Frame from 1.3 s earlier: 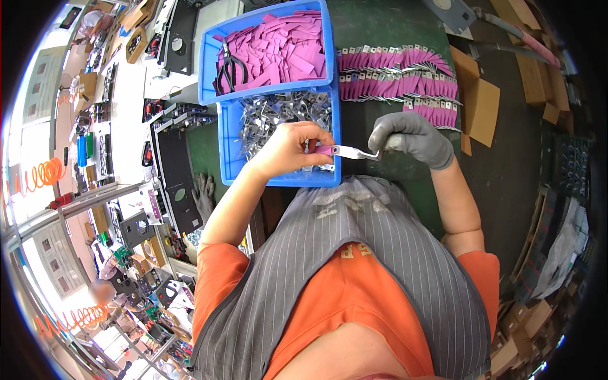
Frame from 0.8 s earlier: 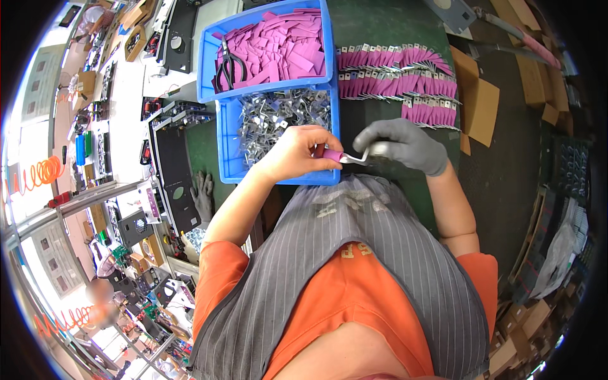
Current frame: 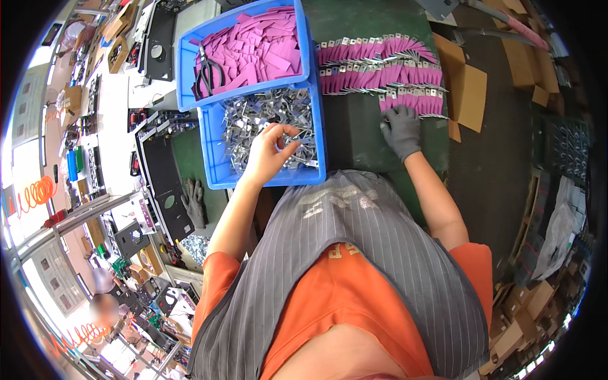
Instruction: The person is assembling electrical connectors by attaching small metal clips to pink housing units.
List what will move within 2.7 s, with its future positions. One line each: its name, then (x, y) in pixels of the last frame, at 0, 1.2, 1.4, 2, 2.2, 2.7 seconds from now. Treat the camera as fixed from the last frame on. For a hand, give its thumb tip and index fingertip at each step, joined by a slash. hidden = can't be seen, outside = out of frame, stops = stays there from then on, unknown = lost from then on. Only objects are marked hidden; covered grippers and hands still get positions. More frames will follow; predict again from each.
bent metal clip: hidden (319, 157) (325, 160) (326, 160) (325, 157) (333, 144)
pink sleeve: hidden hidden hidden (228, 45) (247, 63) (300, 119)
left hand: (300, 145)/(298, 134) (297, 128)/(295, 117) (250, 56)/(253, 44) (238, 42)/(239, 37) (251, 50)/(252, 46) (305, 122)/(298, 121)
right hand: (389, 123)/(393, 115) (329, 164)/(318, 150) (331, 167)/(324, 156) (334, 164)/(322, 155) (338, 156)/(324, 145) (368, 146)/(357, 130)

